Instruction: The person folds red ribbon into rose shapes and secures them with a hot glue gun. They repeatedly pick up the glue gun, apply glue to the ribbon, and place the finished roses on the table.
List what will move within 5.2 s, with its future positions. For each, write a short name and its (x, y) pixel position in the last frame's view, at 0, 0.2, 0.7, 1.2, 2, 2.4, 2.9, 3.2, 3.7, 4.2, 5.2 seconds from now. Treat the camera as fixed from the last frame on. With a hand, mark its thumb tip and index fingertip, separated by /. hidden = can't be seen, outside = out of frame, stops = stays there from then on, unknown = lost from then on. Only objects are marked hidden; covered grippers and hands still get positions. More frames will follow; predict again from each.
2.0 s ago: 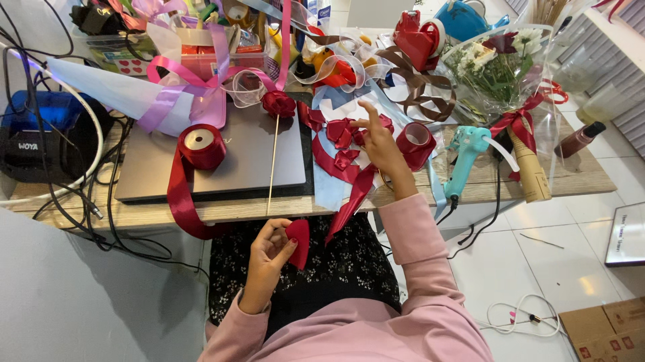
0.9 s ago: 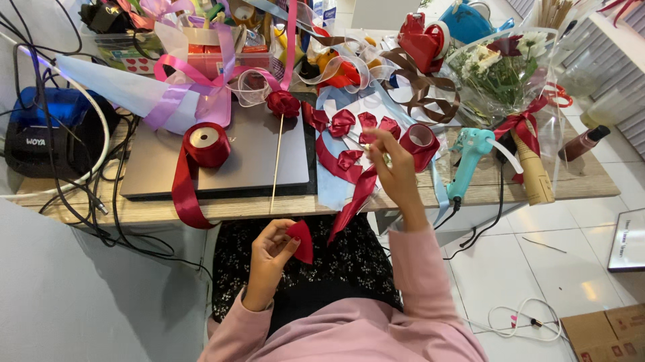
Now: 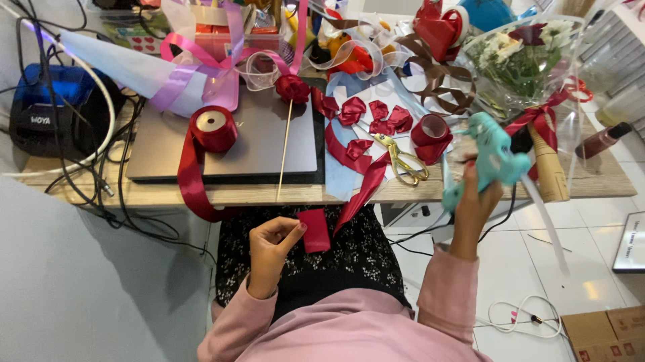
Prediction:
turquoise hot glue gun: (491, 161) (422, 221) (357, 246) (357, 244) (368, 246) (356, 258) (352, 260) (391, 250) (503, 145) (485, 147) (481, 150)
red satin ribbon piece: (314, 230) (313, 231) (312, 232) (313, 232) (307, 228) (297, 222) (297, 223) (297, 222) (298, 222) (300, 224) (307, 223)
left hand: (307, 224)/(305, 228) (307, 226)/(303, 231) (305, 229)/(300, 232) (308, 230)/(302, 234) (302, 228)/(297, 232) (291, 221)/(288, 226) (291, 222)/(287, 227) (291, 222)/(286, 226) (291, 223)/(289, 229) (294, 223)/(291, 229) (303, 225)/(301, 231)
right hand: (465, 165)/(470, 163) (402, 222)/(399, 206) (350, 258)/(351, 244) (350, 252)/(349, 243) (361, 258)/(360, 252) (356, 270)/(355, 262) (351, 270)/(355, 264) (381, 261)/(384, 259) (487, 143)/(479, 154) (465, 162)/(502, 155) (319, 240)/(326, 243)

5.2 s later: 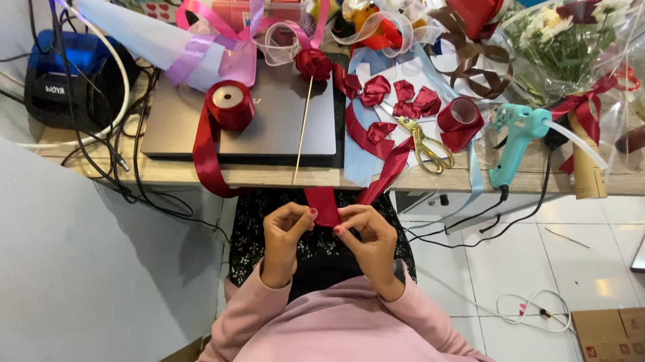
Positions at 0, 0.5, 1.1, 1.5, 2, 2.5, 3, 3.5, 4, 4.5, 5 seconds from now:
red satin ribbon piece: (322, 207) (323, 212) (328, 207) (328, 215) (333, 218) (336, 222) (345, 238) (342, 243) (340, 248) stops
left hand: (318, 209)/(316, 215) (317, 210)/(315, 215) (323, 214)/(320, 218) (337, 226)/(323, 203) (337, 225)/(323, 197) (339, 230)/(326, 198) (339, 241)/(342, 213) (341, 237)/(339, 228) (341, 232)/(341, 223) (342, 235)/(343, 223) (342, 240)/(340, 220)
right hand: (335, 226)/(342, 229) (323, 242)/(347, 223) (341, 226)/(348, 230) (342, 221)/(350, 229) (341, 221)/(358, 211) (342, 224)/(361, 208) (352, 225)/(351, 216) (345, 234)/(342, 227) (349, 228)/(343, 223) (344, 236)/(347, 218) (346, 237)/(350, 216)

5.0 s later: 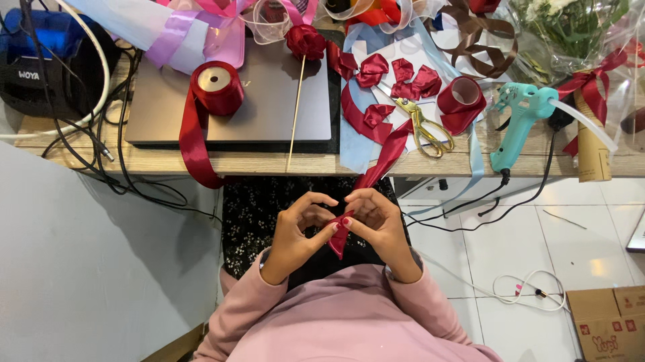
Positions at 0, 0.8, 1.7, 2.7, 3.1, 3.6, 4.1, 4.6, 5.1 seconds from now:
turquoise hot glue gun: (523, 116) (523, 116) (522, 109) (382, 226) (367, 231) (363, 230) (375, 237) (367, 236) (481, 191)
red satin ribbon piece: (340, 233) (339, 225) (337, 217) (311, 204) stops
left hand: (338, 224)/(337, 204) (337, 219)/(333, 198) (334, 212)/(332, 198) (304, 195)/(298, 189) (300, 195)/(295, 191) (301, 197)/(297, 195) stops
right hand: (343, 221)/(347, 200) (343, 216)/(357, 190) (501, 122)/(528, 118) (370, 239)/(368, 227) (363, 247)/(364, 227) (361, 240)/(362, 228) (371, 248)/(374, 231) (364, 247)/(372, 235) (463, 204)/(465, 201)

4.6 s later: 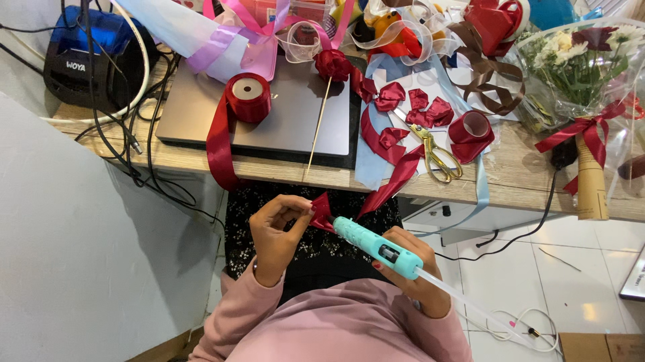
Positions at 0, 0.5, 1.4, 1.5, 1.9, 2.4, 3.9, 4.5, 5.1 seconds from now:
turquoise hot glue gun: (380, 248) (485, 218) (535, 160) stops
red satin ribbon piece: (321, 212) (323, 214) (330, 216) (331, 221) (335, 224) (345, 228) stops
left hand: (314, 208)/(311, 207) (316, 207)/(314, 206) (321, 213)/(320, 209) (323, 215)/(323, 212) (327, 218)/(327, 215) (336, 224)/(337, 221) (351, 235)/(346, 216) (351, 236)/(347, 219) (339, 228)/(339, 208)
right hand: (372, 261)/(380, 250) (466, 230)/(468, 228) (475, 201)/(495, 188) (410, 223)/(420, 217) (348, 241)/(343, 250) (348, 241)/(354, 242) (355, 229)/(379, 222) (356, 228)/(380, 220) (352, 236)/(379, 221)

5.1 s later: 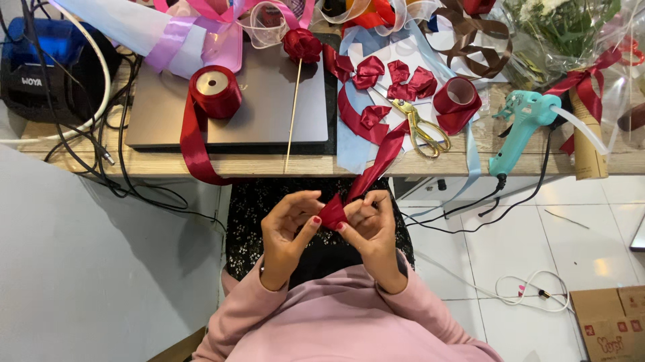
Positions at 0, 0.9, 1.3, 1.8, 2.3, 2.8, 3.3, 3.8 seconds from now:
red satin ribbon piece: (333, 213) (333, 246) (333, 244) (331, 244) (330, 245) (332, 243) (335, 215) (336, 218)
left hand: (322, 217)/(320, 196) (339, 234)/(341, 224) (337, 231)/(337, 215) (336, 229)/(335, 212) (335, 230)/(335, 212) (335, 228)/(334, 209) (331, 225)/(322, 195) (327, 223)/(316, 193)
right hand: (338, 223)/(365, 205) (339, 236)/(340, 224) (339, 232)/(346, 222) (339, 240)/(345, 216) (337, 243)/(350, 224) (344, 234)/(348, 209) (351, 219)/(368, 203) (348, 222)/(365, 200)

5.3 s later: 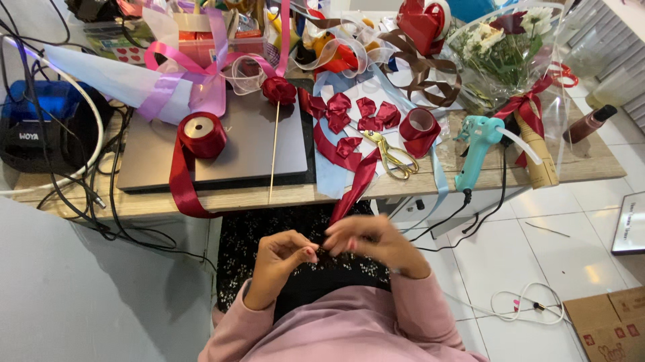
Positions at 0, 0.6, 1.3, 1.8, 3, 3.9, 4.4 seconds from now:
turquoise hot glue gun: (479, 142) (479, 142) (479, 142) (483, 139) (360, 252) (368, 241) (489, 144)
folded red ribbon petal: (348, 147) (359, 138) (319, 246) (308, 238) (296, 234) stops
left hand: (313, 249)/(314, 249) (299, 230)/(303, 243) (319, 241)/(315, 239) (304, 234)/(302, 232) (292, 231)/(290, 225) (292, 231)/(290, 227) (290, 234)/(291, 231)
right hand: (348, 236)/(330, 223) (362, 133)/(367, 134) (352, 223)/(353, 207) (465, 148)/(480, 151) (360, 266)/(357, 247) (368, 254)/(370, 245) (474, 149)/(469, 151)

